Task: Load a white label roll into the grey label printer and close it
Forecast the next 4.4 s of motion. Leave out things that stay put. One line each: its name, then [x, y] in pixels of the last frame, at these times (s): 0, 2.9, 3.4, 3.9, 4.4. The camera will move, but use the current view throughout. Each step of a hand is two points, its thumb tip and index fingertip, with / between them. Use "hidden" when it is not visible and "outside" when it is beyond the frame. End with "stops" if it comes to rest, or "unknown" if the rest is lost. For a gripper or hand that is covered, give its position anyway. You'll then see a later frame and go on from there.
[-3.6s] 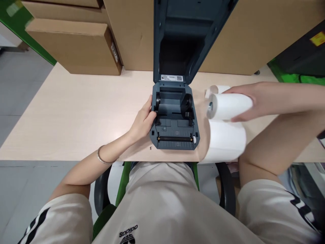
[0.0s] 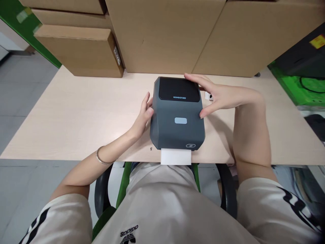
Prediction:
large white label roll: [174, 106] [174, 106] [174, 106] [173, 107] [180, 99]
grey label printer's hinged lid: [178, 112] [199, 43] [186, 39] stops
left hand: [149, 109]/[150, 90] [157, 104]/[158, 93] [157, 114]/[157, 95] stops
right hand: [194, 116]/[181, 75] [203, 74]/[195, 60] [196, 68]/[194, 66] [172, 113]/[166, 98] [178, 113]/[173, 90]

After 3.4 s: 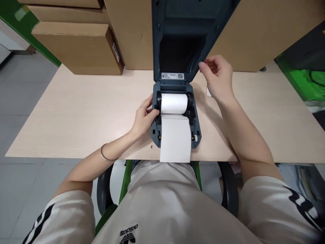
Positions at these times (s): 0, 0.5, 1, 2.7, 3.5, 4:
large white label roll: [174, 104] [173, 104] [180, 96] [202, 89] stops
small white paper roll: [209, 91] [209, 91] hidden [220, 88] [169, 98] [176, 104]
right hand: [197, 63]/[195, 61] [172, 111]/[166, 95] [178, 110]/[173, 86] [215, 94]/[225, 94] [167, 112]/[175, 107] [174, 116]/[175, 121]

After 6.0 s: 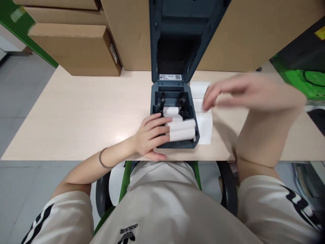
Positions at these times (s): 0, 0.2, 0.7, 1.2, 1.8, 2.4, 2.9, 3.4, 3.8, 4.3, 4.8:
grey label printer's hinged lid: [181, 33] [181, 33] [189, 26] [180, 109] [177, 113] [176, 113] [175, 112] [176, 113] [176, 113] [186, 89] [182, 33]
left hand: [165, 162]/[171, 138] [174, 161]/[172, 147] [170, 153]/[167, 158] [183, 152]/[189, 134] [172, 156]/[178, 137] [170, 154]/[176, 138] [172, 156]/[177, 138] [173, 153]/[182, 135] [170, 156]/[177, 139] unknown
right hand: [206, 101]/[203, 104] [222, 42]/[202, 46] [231, 34]/[193, 48] [198, 122]/[176, 80] [195, 134]/[172, 90] [193, 139]/[173, 101] [192, 138]/[176, 124] [190, 137]/[176, 124] [191, 137]/[177, 122] [197, 122]/[190, 75] [227, 39]/[217, 39]

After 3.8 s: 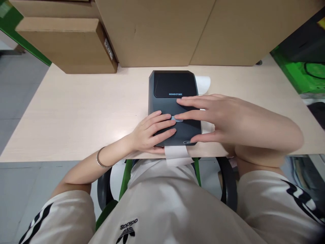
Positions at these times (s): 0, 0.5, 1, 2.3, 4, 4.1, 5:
large white label roll: [203, 85] [203, 85] [203, 85] [203, 85] [203, 85] [203, 85] [216, 87]
small white paper roll: hidden hidden [170, 108] [175, 98] [221, 96] [221, 96] hidden
grey label printer's hinged lid: [174, 109] [185, 82] [179, 23] stops
right hand: [191, 133]/[175, 118] [196, 118]/[188, 67] [228, 28]/[217, 30] [169, 101]/[161, 101] [207, 95]/[209, 89] [206, 96]/[207, 90] [213, 102]/[210, 90]

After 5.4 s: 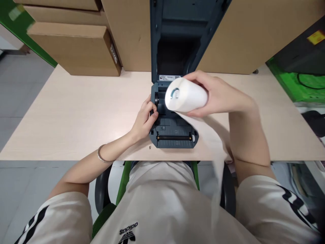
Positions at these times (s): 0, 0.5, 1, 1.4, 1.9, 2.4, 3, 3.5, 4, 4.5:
large white label roll: [186, 96] [172, 103] stops
grey label printer's hinged lid: [182, 33] [182, 33] [182, 33] [182, 33] [181, 32] [180, 107] [175, 112] [175, 112] [175, 111] [177, 87]
left hand: [158, 112]/[154, 115] [160, 112]/[155, 116] [159, 111]/[155, 116] [159, 113]/[162, 102] [145, 105]/[146, 89] [133, 100]/[146, 87] [157, 118]/[153, 87] [147, 107]/[155, 87] unknown
right hand: [185, 113]/[177, 84] [170, 114]/[161, 97] [165, 158]/[157, 137] [177, 130]/[177, 131] [208, 53]/[191, 46] [195, 97]/[180, 78] [190, 120]/[174, 78] [197, 120]/[183, 73] [193, 121]/[178, 74] unknown

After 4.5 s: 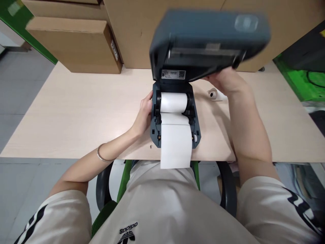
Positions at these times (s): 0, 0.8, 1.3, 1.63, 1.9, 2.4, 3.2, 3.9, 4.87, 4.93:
large white label roll: [174, 102] [173, 102] [173, 101] [195, 86] [216, 77] [202, 89] [205, 89] stops
small white paper roll: [217, 95] [217, 95] [217, 95] [217, 95] [217, 95] [217, 95] [236, 80] [163, 107] [165, 112] [165, 112]
grey label printer's hinged lid: [179, 85] [184, 30] stops
left hand: [149, 101]/[156, 89] [158, 107]/[154, 90] [158, 108]/[154, 91] [157, 109]/[154, 91] [157, 109]/[154, 91] [156, 109]/[154, 91] [157, 109]/[154, 91] [157, 109]/[154, 90] [162, 111]/[154, 92] [162, 110]/[154, 93]

